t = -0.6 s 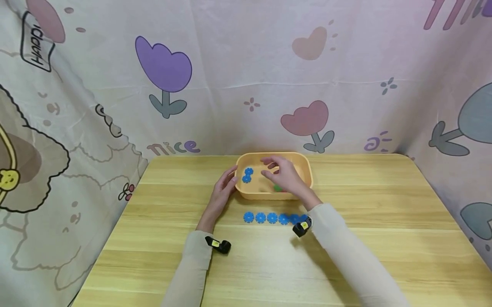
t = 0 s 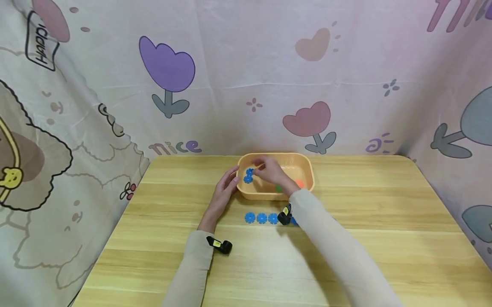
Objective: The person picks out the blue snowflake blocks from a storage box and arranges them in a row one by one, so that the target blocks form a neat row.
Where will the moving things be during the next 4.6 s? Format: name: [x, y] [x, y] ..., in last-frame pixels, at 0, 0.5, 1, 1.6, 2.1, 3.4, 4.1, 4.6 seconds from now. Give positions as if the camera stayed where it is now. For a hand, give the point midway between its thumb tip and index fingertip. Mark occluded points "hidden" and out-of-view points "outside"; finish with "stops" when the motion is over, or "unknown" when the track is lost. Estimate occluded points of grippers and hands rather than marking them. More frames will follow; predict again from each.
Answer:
blue snowflake block: [250, 172] [250, 173] [251, 174] [257, 174] [264, 171] [294, 178] [315, 192] [330, 205]
right hand: [247, 168] [246, 172] [246, 175] [251, 175] [258, 171] [288, 180] [311, 194] [325, 208]

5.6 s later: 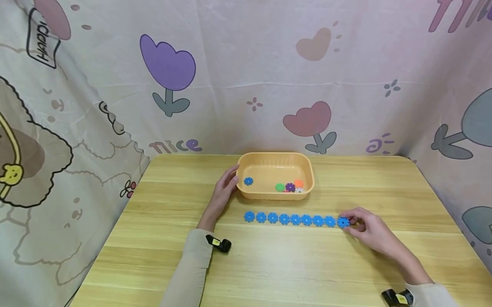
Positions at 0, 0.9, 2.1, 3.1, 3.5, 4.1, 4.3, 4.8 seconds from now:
right hand: [340, 225] [339, 225] [294, 188] [255, 172] [248, 174] [243, 181] stops

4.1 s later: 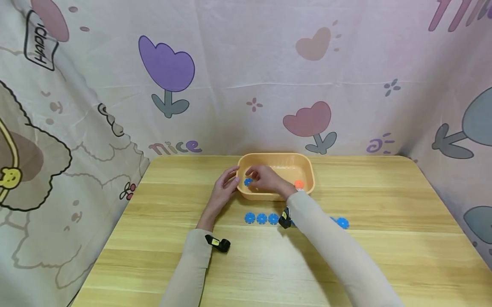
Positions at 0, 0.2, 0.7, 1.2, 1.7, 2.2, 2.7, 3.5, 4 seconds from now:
blue snowflake block: [248, 182] [248, 181] [250, 181] [256, 173] [266, 172] [282, 178] [304, 187] [349, 209] [356, 217]
right hand: [243, 182] [242, 183] [244, 182] [249, 174] [260, 174] [277, 180] [300, 189] [346, 212] [353, 221]

